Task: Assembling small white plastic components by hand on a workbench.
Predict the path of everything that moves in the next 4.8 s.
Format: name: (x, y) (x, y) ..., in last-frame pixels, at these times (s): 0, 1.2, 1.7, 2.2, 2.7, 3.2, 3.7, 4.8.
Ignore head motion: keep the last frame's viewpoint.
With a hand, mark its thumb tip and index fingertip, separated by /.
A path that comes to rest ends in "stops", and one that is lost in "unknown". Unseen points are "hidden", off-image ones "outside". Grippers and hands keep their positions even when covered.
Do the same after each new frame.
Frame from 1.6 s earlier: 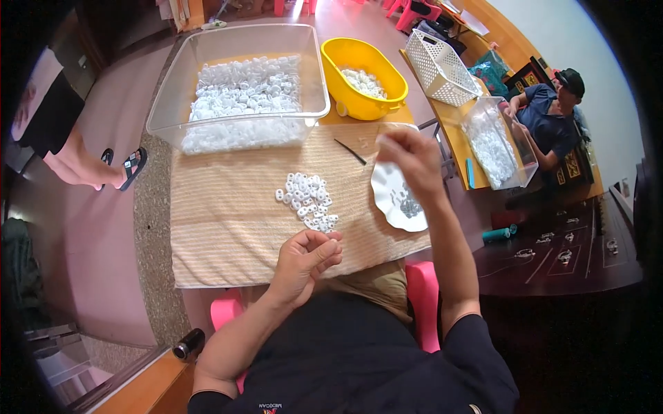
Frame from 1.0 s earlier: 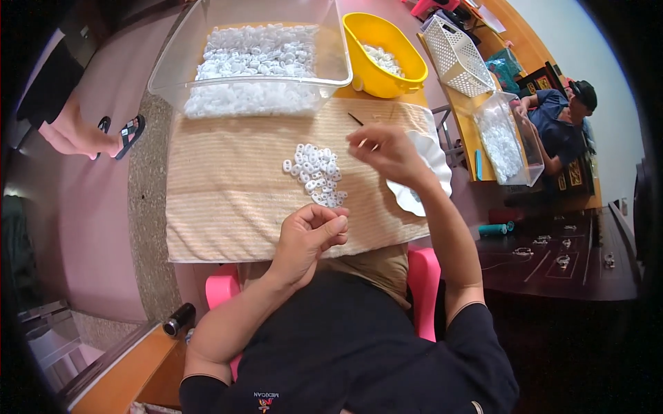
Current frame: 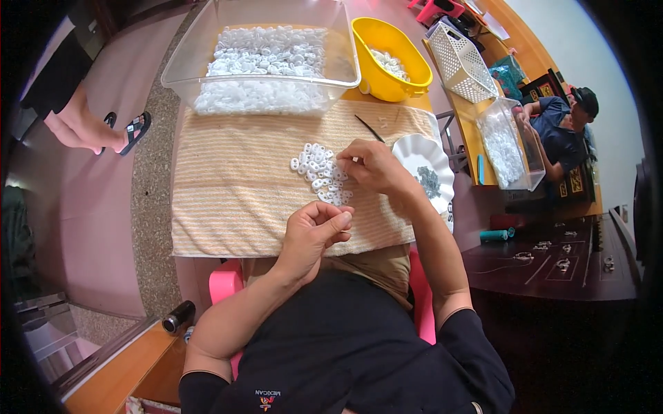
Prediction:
small white plastic insert: hidden hidden (334, 202) (339, 214) (344, 219) hidden hidden (346, 210)
left hand: (347, 215)/(343, 217) (343, 212)/(340, 214) (326, 201)/(330, 201) (333, 206)/(330, 206) (339, 212)/(338, 210) (340, 213)/(341, 211) (340, 214)/(341, 210) (342, 213)/(343, 204)
right hand: (346, 162)/(343, 159) (334, 160)/(337, 154) (340, 203)/(336, 197) (348, 217)/(346, 209) (418, 173)/(414, 165) (413, 172)/(411, 171) (414, 173)/(411, 170) (357, 211)/(352, 210)

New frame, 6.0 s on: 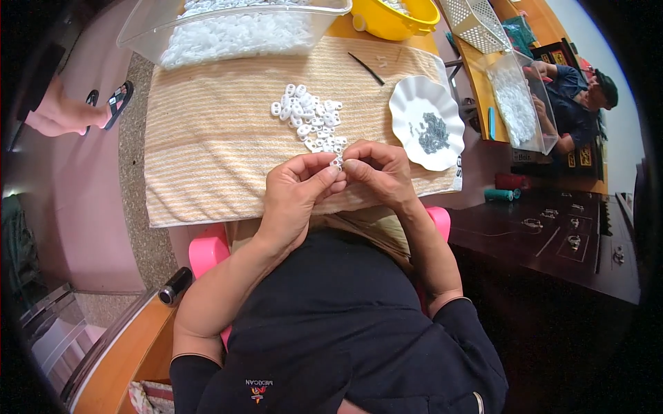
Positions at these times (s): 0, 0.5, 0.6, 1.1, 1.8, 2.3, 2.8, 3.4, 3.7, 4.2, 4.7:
right hand: (348, 166)/(345, 164) (347, 167)/(344, 167) (347, 167)/(344, 168) (346, 168)/(346, 174) (350, 165)/(342, 163) (349, 166)/(344, 166) (346, 167)/(342, 166) (345, 167)/(341, 169) (347, 166)/(340, 165) (349, 166)/(341, 158) (352, 156)/(346, 148)

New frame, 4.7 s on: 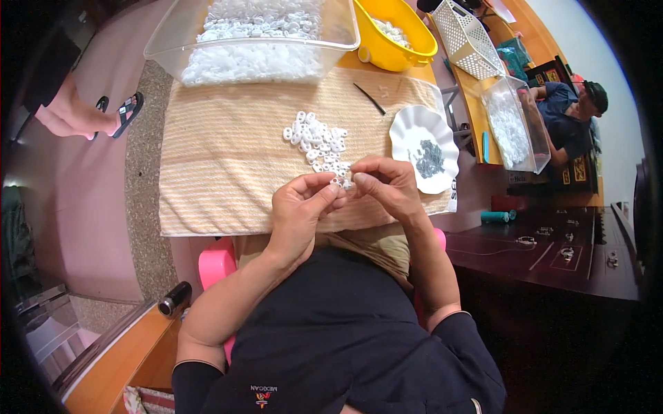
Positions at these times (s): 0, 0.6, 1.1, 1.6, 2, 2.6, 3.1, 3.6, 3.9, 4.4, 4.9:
white oval plastic housing: hidden hidden hidden hidden (359, 152) (356, 157) (352, 167) (348, 174) (346, 175) (343, 178) (342, 181)
left hand: (335, 187)/(337, 179) (324, 182)/(323, 171) (325, 181)/(323, 171) (324, 180)/(322, 171) (325, 180)/(323, 171) (327, 181)/(326, 173) (329, 184)/(328, 175) (331, 185)/(331, 177) (331, 187)/(332, 178) stops
right hand: (355, 179)/(350, 172) (342, 150)/(345, 143) (341, 153)/(345, 147) (361, 154)/(360, 145) (374, 153)/(373, 150) (362, 157)/(366, 153) (355, 172)/(350, 157) (352, 181)/(345, 165) (350, 183)/(342, 167) (349, 186)/(339, 171) (348, 189)/(338, 175)

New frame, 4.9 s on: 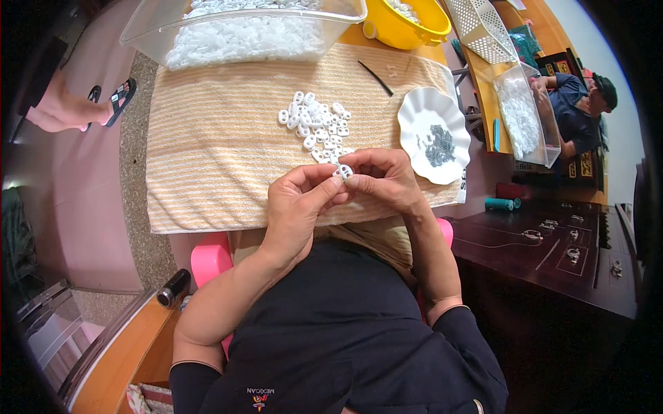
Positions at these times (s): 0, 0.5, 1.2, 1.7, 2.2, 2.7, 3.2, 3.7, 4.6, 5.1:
white oval plastic housing: (345, 171) (348, 172) (352, 178) (355, 187) (359, 184) (426, 62) hidden hidden hidden hidden
left hand: (337, 179)/(338, 170) (338, 180)/(338, 171) (348, 185)/(342, 182) (351, 192)/(346, 191) (351, 190)/(347, 188) (349, 185)/(345, 187) (345, 182)/(344, 185) (346, 182)/(345, 185) (347, 184)/(344, 171) (350, 192)/(347, 176)
right hand: (351, 179)/(340, 163) (355, 179)/(343, 163) (360, 187)/(349, 168) (362, 199)/(351, 180) (360, 193)/(355, 182) (424, 62)/(418, 61) (375, 97)/(372, 89) (352, 120)/(352, 113) (352, 173)/(344, 166) (432, 142)/(432, 129)

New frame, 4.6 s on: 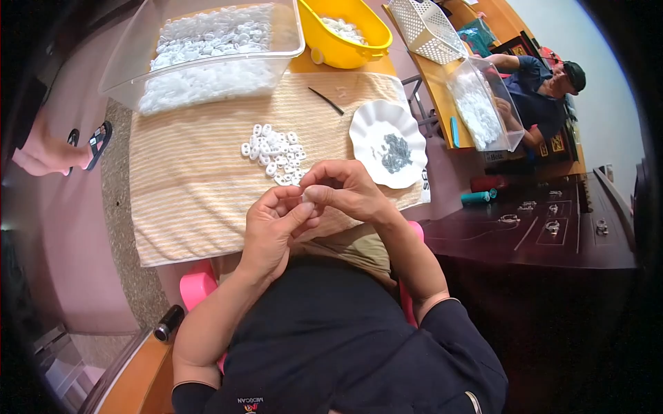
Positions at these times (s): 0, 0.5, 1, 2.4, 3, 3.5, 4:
right hand: (311, 191)/(303, 187) (386, 150)/(385, 139) (387, 149)/(382, 141) (321, 198)/(317, 195) (318, 201)/(315, 198) unknown

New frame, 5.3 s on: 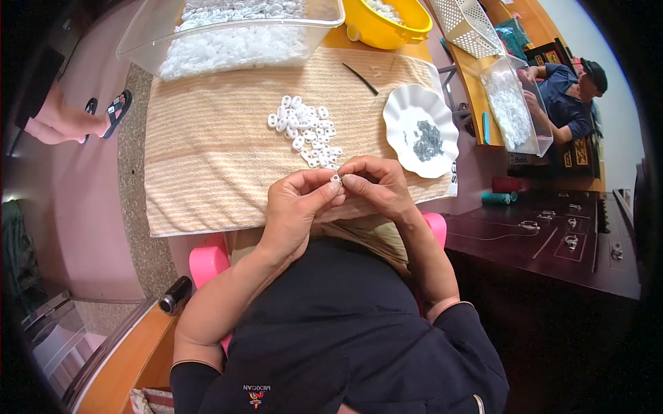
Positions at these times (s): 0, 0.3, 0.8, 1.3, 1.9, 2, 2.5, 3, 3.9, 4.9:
white oval plastic housing: hidden hidden hidden hidden hidden hidden hidden (323, 115) (348, 137) (348, 150)
right hand: (347, 179)/(340, 178) (346, 179)/(342, 180) (346, 182)/(344, 185) (349, 178)/(341, 180) (350, 179)/(343, 176) (349, 180)/(342, 176) (351, 140)/(347, 137) (328, 113)/(334, 107) (350, 143)/(346, 126) (355, 155)/(350, 145)

